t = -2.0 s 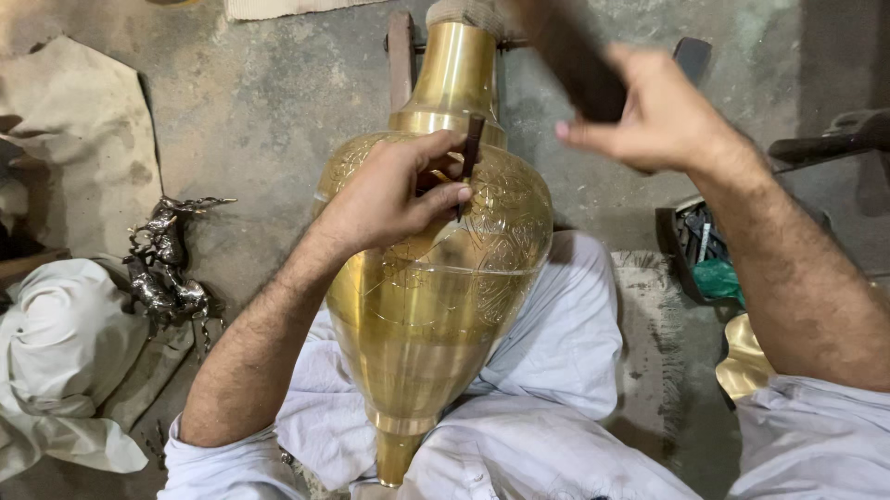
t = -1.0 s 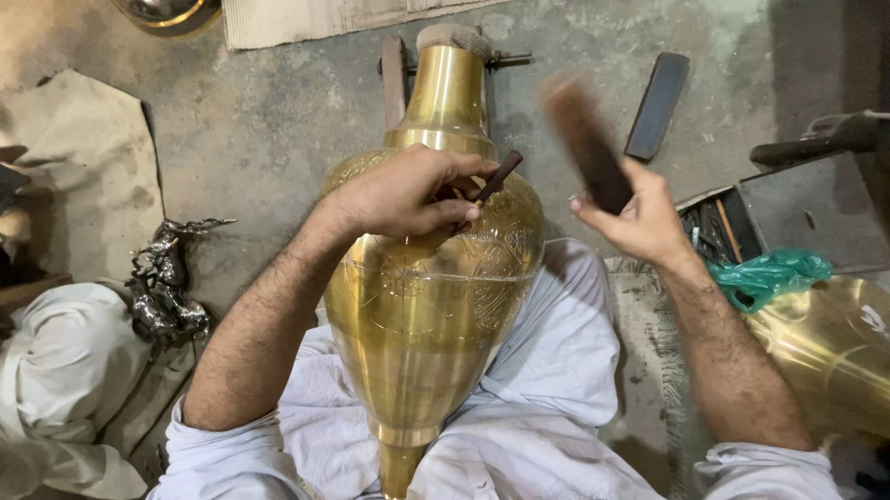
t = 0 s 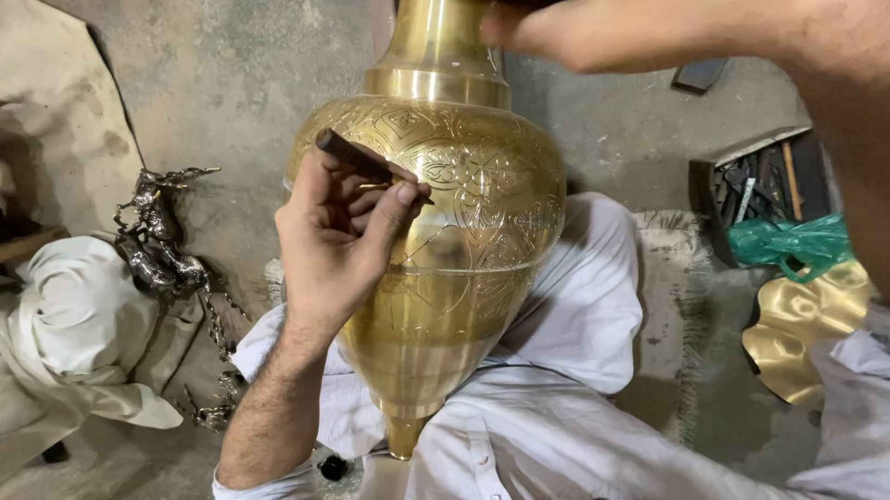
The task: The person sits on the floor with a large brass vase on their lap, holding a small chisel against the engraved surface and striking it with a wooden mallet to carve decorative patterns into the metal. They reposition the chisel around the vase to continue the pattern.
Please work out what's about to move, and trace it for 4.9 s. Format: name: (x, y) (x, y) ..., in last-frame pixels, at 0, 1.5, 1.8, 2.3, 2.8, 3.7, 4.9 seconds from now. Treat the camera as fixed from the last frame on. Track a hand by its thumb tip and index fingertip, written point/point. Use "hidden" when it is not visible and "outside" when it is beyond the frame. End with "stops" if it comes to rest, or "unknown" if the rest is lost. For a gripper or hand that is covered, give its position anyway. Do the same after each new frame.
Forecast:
small dark metal chisel: (369, 164) (401, 157) (403, 152) (418, 147) (444, 135) (497, 157) (493, 150)
wooden bar mallet: (517, 7) (382, 67) (354, 1) (404, 28) outside (637, 95) (587, 166)
left hand: (401, 189)/(373, 165) (420, 183)/(411, 155) (419, 185)/(409, 149) (429, 187)/(411, 142) (444, 181)/(443, 125) (475, 199)/(516, 131) (478, 189)/(506, 121)
right hand: (518, 34)/(536, 33) (450, 49)/outside (464, 35)/outside (494, 47)/outside (533, 68)/(534, 9) (575, 146)/(598, 116) (561, 210)/(581, 167)

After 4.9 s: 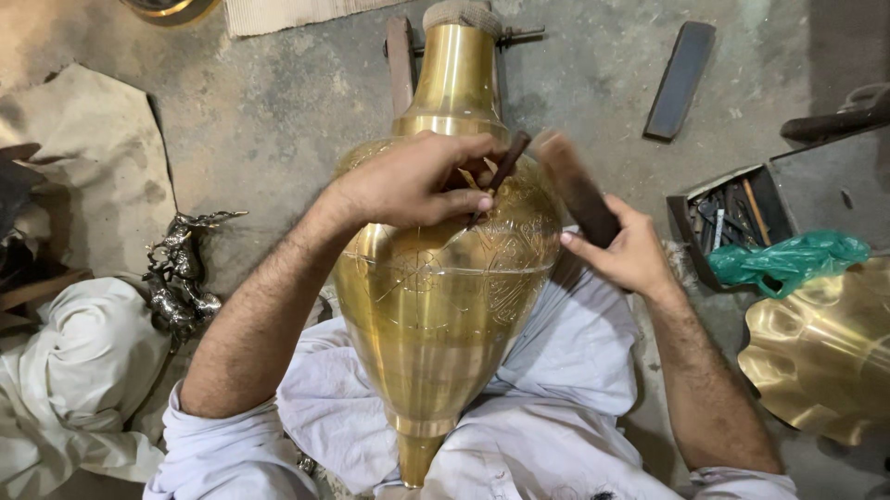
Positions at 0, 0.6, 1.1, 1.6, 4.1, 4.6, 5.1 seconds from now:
small dark metal chisel: (501, 172) (514, 181) (519, 159) (270, 259) hidden hidden hidden
wooden bar mallet: (578, 192) (644, 152) (634, 162) (598, 279) (586, 267) stops
left hand: (489, 203)/(510, 150) (497, 214)/(529, 168) (509, 198)/(542, 161) (274, 238)/(273, 230) unknown
right hand: (558, 229)/(574, 194) (589, 202)/(611, 176) (590, 205)/(610, 169) (553, 265)/(561, 260) (545, 263)/(559, 252) stops

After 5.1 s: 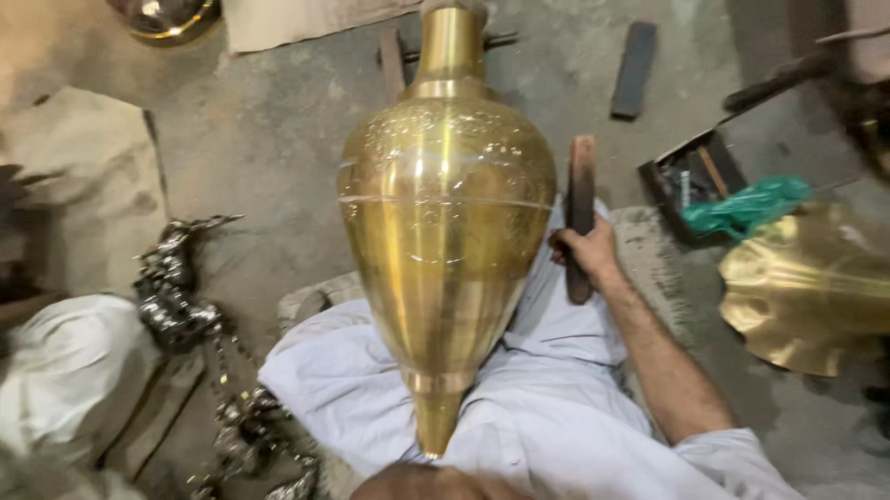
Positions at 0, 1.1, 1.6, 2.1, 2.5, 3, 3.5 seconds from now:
small dark metal chisel: hidden (362, 267) (343, 284) (323, 300) (387, 247) (410, 199) (435, 187)
wooden bar mallet: (580, 218) (590, 277) (583, 270) (579, 250) (635, 210) (609, 202) (562, 174)
right hand: (542, 214)/(553, 203) (552, 270)/(555, 266) (543, 255)/(549, 253) (542, 247)/(540, 247) (593, 234)/(607, 211) (580, 249)/(586, 222) (592, 216)/(600, 178)

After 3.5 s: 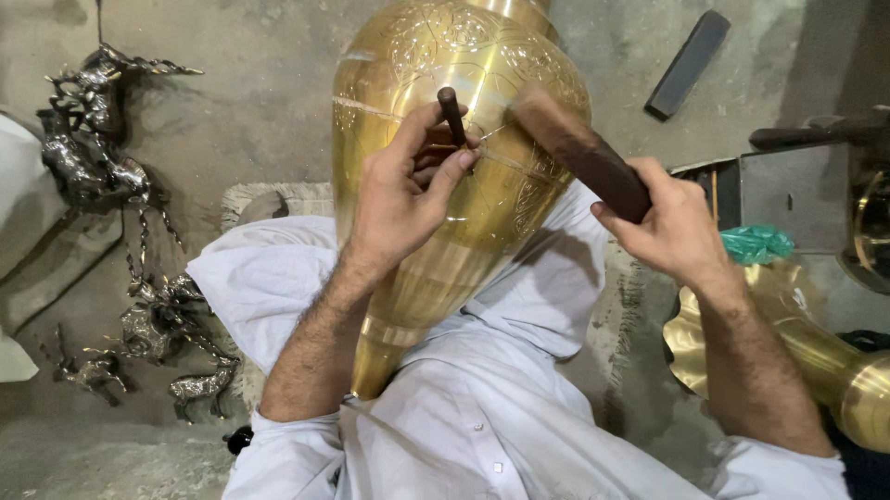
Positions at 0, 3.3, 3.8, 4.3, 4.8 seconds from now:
small dark metal chisel: (456, 125) (456, 155) (454, 155) (455, 154) (445, 152)
wooden bar mallet: (587, 156) hidden (385, 139) (374, 131) (360, 122)
left hand: (466, 156)/(454, 107) (471, 167)/(451, 152) (466, 165)/(444, 149) (467, 164)/(443, 142) (469, 167)/(451, 144)

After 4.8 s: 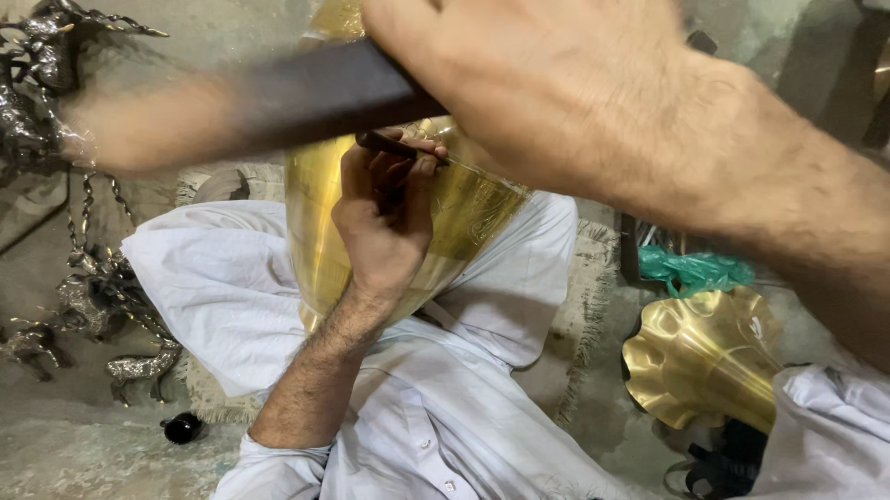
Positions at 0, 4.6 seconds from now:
small dark metal chisel: (398, 147) (427, 146)
wooden bar mallet: (278, 104) (372, 62)
left hand: (424, 165)/(404, 139) (446, 167)/(431, 144)
right hand: (455, 46)/(431, 10) (554, 121)/(537, 49)

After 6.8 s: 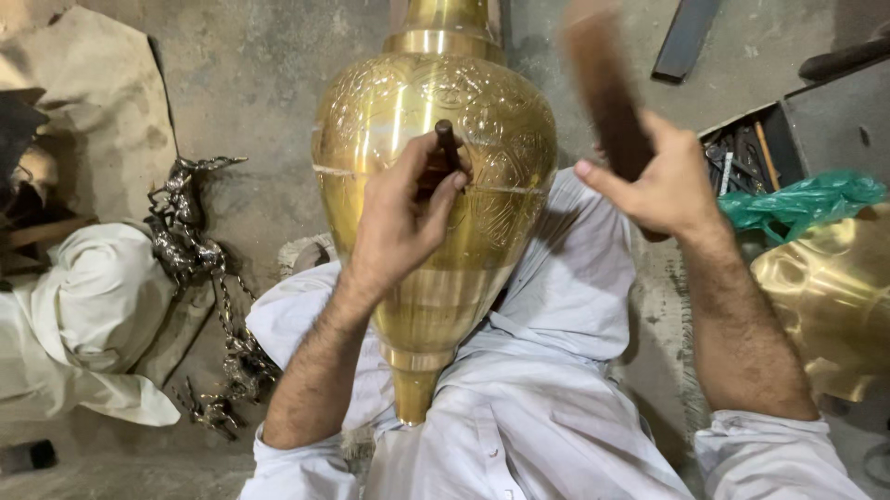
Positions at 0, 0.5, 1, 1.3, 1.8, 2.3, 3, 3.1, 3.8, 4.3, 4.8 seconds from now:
small dark metal chisel: (449, 150) (445, 162) (466, 150) (479, 146) (489, 151) (487, 156) (490, 162) (487, 167) (487, 174) (498, 170) (496, 174)
wooden bar mallet: (615, 111) (621, 71) (559, 64) (613, 72) (620, 90) (575, 103) (664, 108) (578, 138) (567, 143) (578, 144) (604, 141)
left hand: (458, 178)/(449, 140) (453, 186)/(440, 138) (463, 184)/(466, 134) (470, 181)/(479, 127) (477, 187)/(491, 135) (474, 191)/(489, 132) (478, 192)/(497, 137) (480, 193)/(498, 138) (479, 198)/(499, 146) (482, 202)/(502, 154) (484, 204)/(505, 159)
right hand: (588, 170)/(609, 138) (575, 131)/(591, 76) (564, 114)/(563, 67) (577, 130)/(596, 85) (578, 133)/(597, 110) (605, 143)/(608, 113) (600, 152)/(618, 130) (593, 162)/(610, 133) (593, 163)/(601, 140) (597, 171)/(607, 141) (603, 176)/(608, 149)

